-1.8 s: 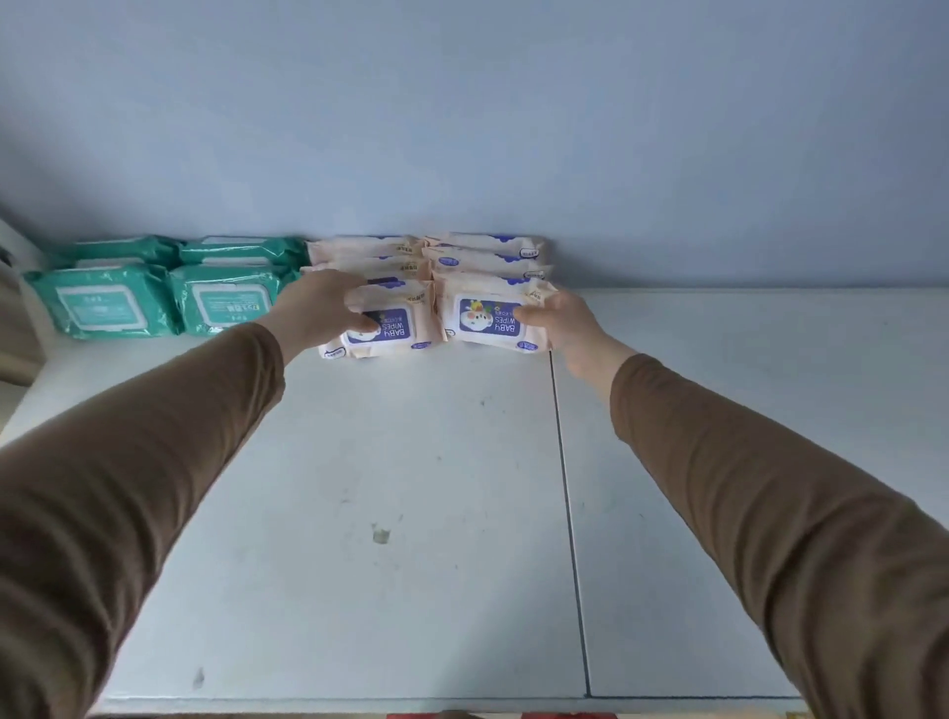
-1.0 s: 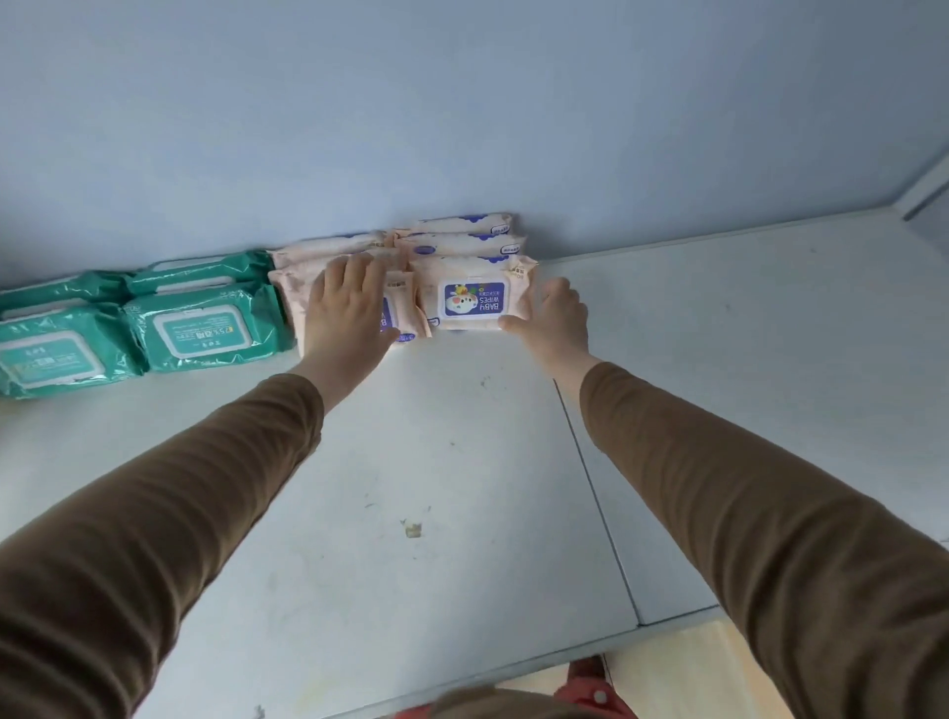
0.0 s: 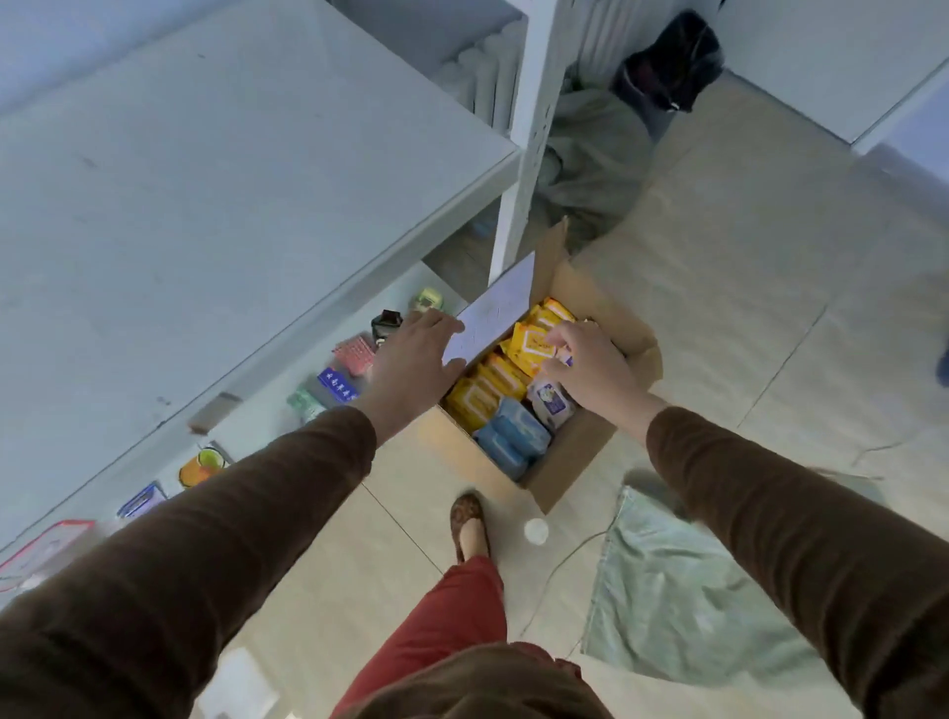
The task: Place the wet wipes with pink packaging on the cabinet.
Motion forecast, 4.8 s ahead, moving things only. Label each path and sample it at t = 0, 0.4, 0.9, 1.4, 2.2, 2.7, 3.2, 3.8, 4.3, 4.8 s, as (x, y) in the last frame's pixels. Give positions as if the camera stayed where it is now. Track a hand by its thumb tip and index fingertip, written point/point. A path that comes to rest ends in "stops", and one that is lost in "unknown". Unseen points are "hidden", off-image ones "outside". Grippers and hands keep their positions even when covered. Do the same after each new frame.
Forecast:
pink baby wipes pack: (550, 400) (550, 400) (550, 400) (539, 402) (357, 447) outside outside outside outside outside
pink baby wipes pack: hidden (578, 360) (578, 360) (576, 373) (432, 366) outside outside outside outside outside
left hand: (460, 358)/(459, 329) (540, 374)/(539, 356) (555, 385)/(562, 380) (540, 411)/(543, 406) (360, 444)/(318, 422) outside outside outside outside outside
right hand: (548, 360)/(548, 345) (611, 363)/(614, 351) (591, 373)/(596, 365) (578, 381)/(585, 379) (459, 380)/(456, 355) outside outside outside outside (70, 341)/(84, 296)

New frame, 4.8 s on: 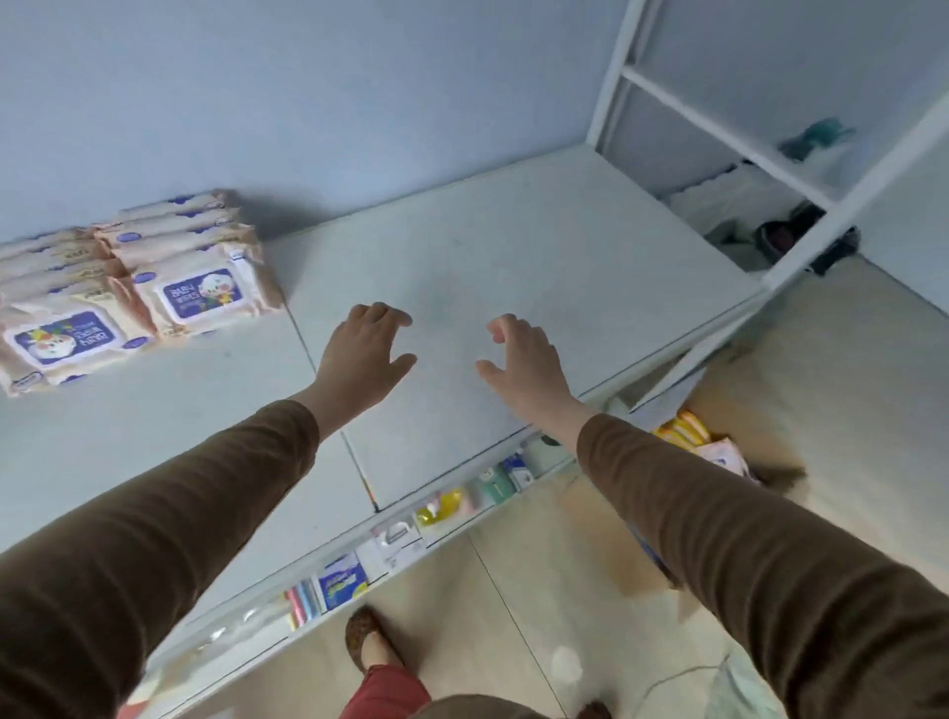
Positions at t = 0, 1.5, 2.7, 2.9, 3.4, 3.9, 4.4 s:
pink baby wipes pack: hidden (728, 476) (666, 486) (647, 481) (439, 484) (166, 405) (93, 362)
pink baby wipes pack: hidden (743, 469) (730, 471) (718, 464) (565, 406) (315, 330) (238, 308)
left hand: (412, 356)/(406, 323) (726, 460)/(743, 450) (693, 479)/(678, 470) (683, 484)/(663, 474) (477, 538)/(461, 518) (160, 426)/(131, 419) (70, 366)/(53, 331)
right hand: (483, 362)/(494, 333) (764, 467)/(761, 468) (743, 472)/(743, 466) (754, 477)/(753, 463) (636, 436)/(630, 412) (352, 328)/(344, 312) (236, 292)/(240, 268)

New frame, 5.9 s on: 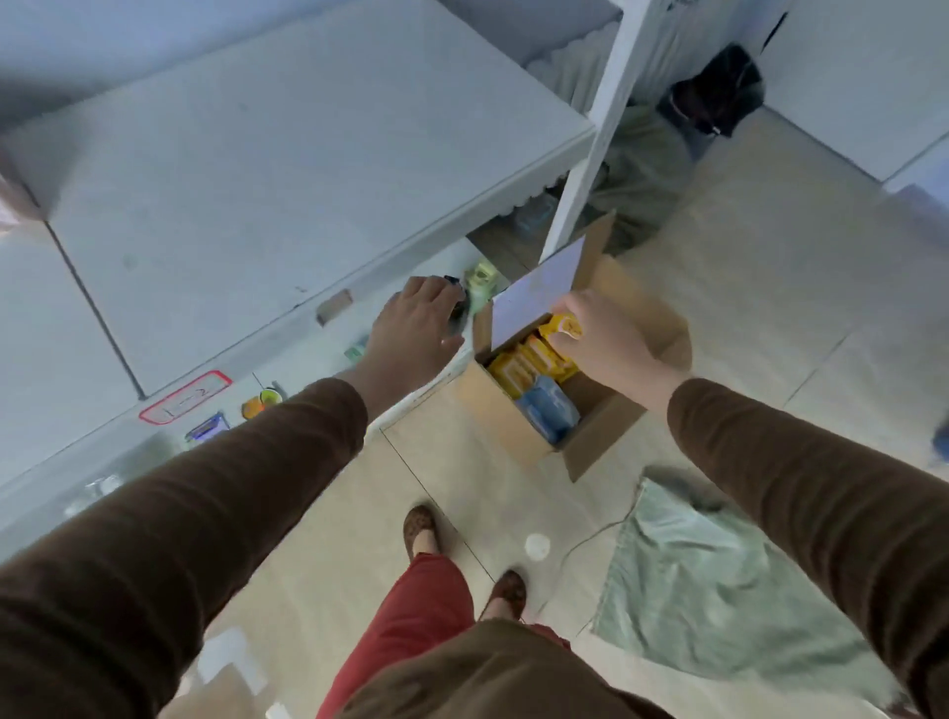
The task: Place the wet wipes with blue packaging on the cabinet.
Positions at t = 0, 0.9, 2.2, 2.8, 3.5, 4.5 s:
blue wet wipes pack: (538, 415) (538, 415) (520, 386) (504, 393) (292, 266) (34, 69)
blue wet wipes pack: (555, 402) (555, 402) (541, 421) (552, 395) (414, 184) (115, 136)
left hand: (459, 342)/(457, 299) (563, 385)/(559, 367) (535, 390)/(510, 376) (519, 397)/(490, 384) (303, 291)/(263, 254) (38, 78)/(8, 51)
right hand: (555, 333)/(554, 314) (592, 374)/(592, 369) (538, 425)/(546, 413) (558, 404)/(556, 392) (441, 187)/(437, 146) (129, 103)/(113, 76)

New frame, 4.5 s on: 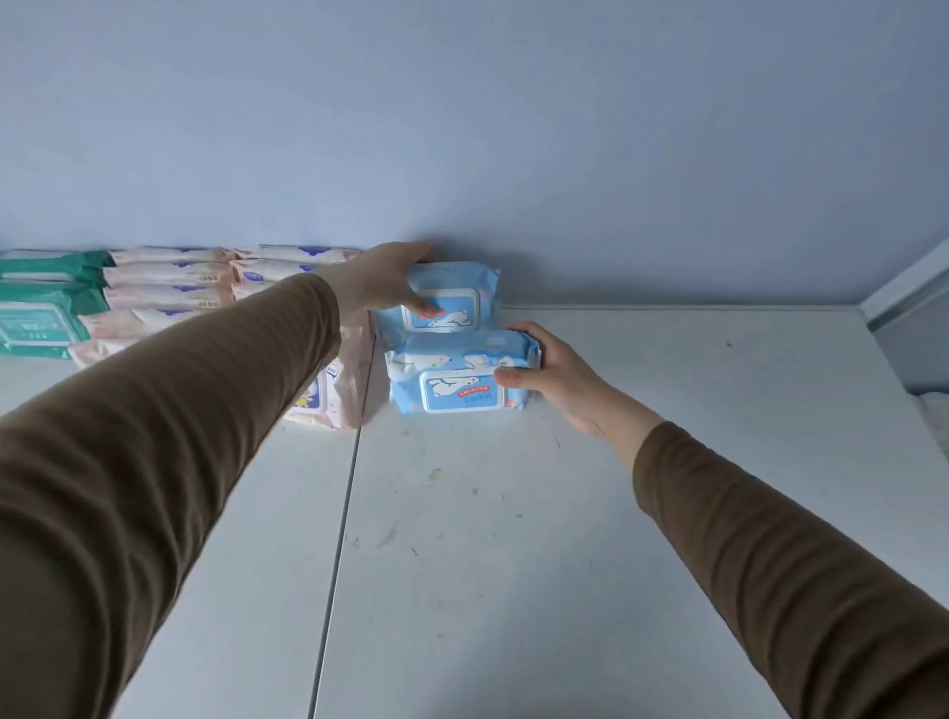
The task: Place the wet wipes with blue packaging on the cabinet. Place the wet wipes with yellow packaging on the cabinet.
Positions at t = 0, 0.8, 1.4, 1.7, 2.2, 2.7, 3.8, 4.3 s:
blue wet wipes pack: (440, 301) (433, 281) stops
blue wet wipes pack: (461, 374) (424, 337) stops
left hand: (438, 315)/(433, 278) (411, 288)/(400, 259) (438, 387)/(431, 350) (546, 630)/(547, 574) outside outside outside outside
right hand: (495, 380)/(498, 343) (438, 342)/(477, 319) (528, 451)/(554, 404) (650, 697)/(674, 631) outside outside outside outside

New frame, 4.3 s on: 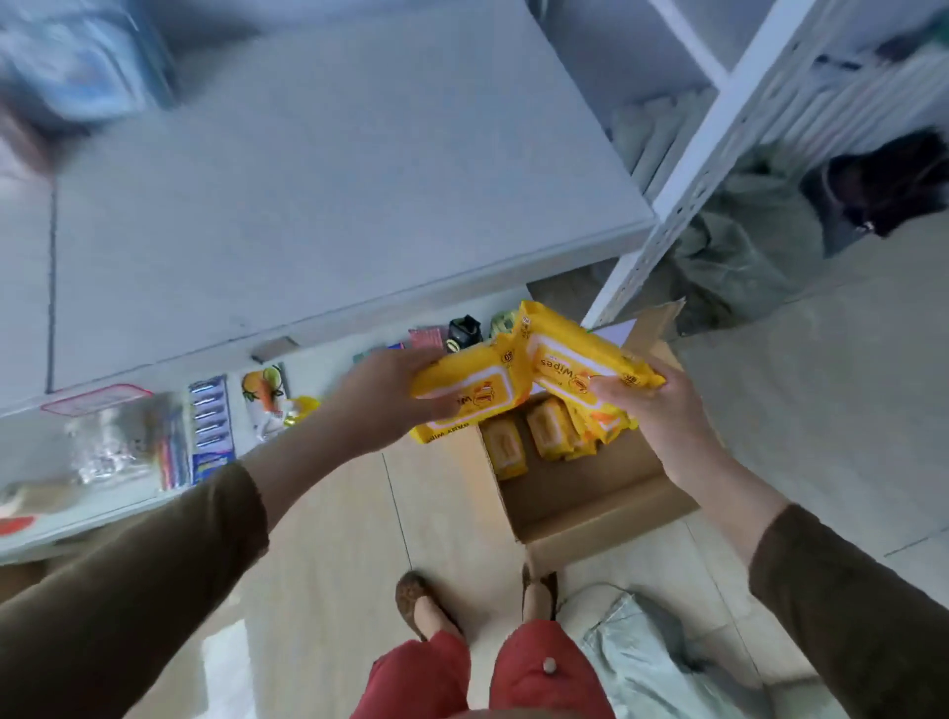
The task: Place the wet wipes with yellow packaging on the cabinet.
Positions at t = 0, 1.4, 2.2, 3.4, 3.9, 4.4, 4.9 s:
yellow baby wipes pack: (469, 388) (217, 27) (220, 14) hidden hidden hidden hidden
yellow baby wipes pack: (583, 365) (320, 2) outside hidden hidden hidden hidden
yellow baby wipes pack: (504, 446) (504, 446) (504, 446) (504, 446) (504, 446) (511, 445) (561, 432)
yellow baby wipes pack: (597, 409) (597, 409) (597, 409) (597, 409) (597, 409) (596, 410) (638, 404)
left hand: (460, 405)/(456, 364) (202, 11)/outside (202, 20)/outside (547, 426)/(557, 406) (519, 440)/(533, 428) (504, 447)/(515, 436) (544, 442)/(538, 423)
right hand: (592, 390)/(596, 374) outside (342, 8)/outside (639, 434)/(644, 424) (610, 422)/(619, 427) (598, 401)/(600, 418) (630, 410)/(633, 401)

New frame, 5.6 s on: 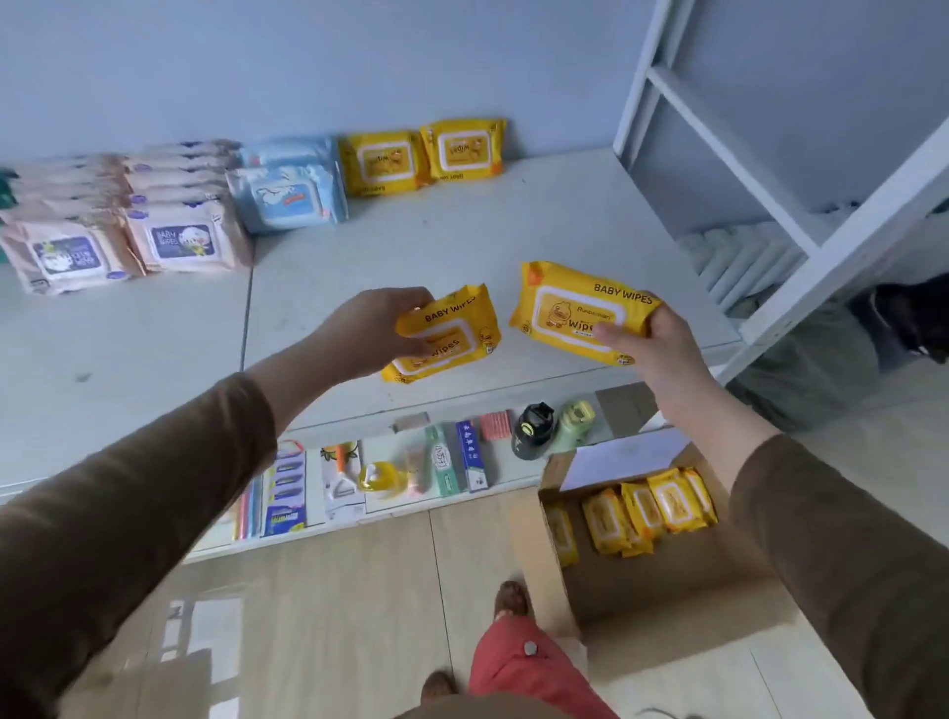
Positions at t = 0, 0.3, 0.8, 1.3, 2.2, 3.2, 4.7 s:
yellow baby wipes pack: (440, 335) (400, 228) (394, 167) (390, 165) (404, 182) stops
yellow baby wipes pack: (583, 313) (537, 217) (478, 154) (462, 153) (477, 167) stops
yellow baby wipes pack: (560, 535) (560, 535) (560, 535) (560, 535) (560, 535) (560, 535) (542, 429)
yellow baby wipes pack: (607, 520) (607, 520) (607, 520) (607, 520) (607, 520) (607, 520) (665, 400)
left hand: (428, 351)/(432, 320) (396, 238)/(394, 206) (392, 177)/(389, 151) (388, 173)/(378, 149) (532, 358)/(535, 318) (569, 525)/(583, 516) (528, 440)/(528, 411)
right hand: (592, 330)/(604, 305) (550, 241)/(558, 220) (493, 173)/(494, 157) (473, 168)/(494, 161) (618, 364)/(625, 353) (617, 544)/(630, 549) (682, 415)/(670, 389)

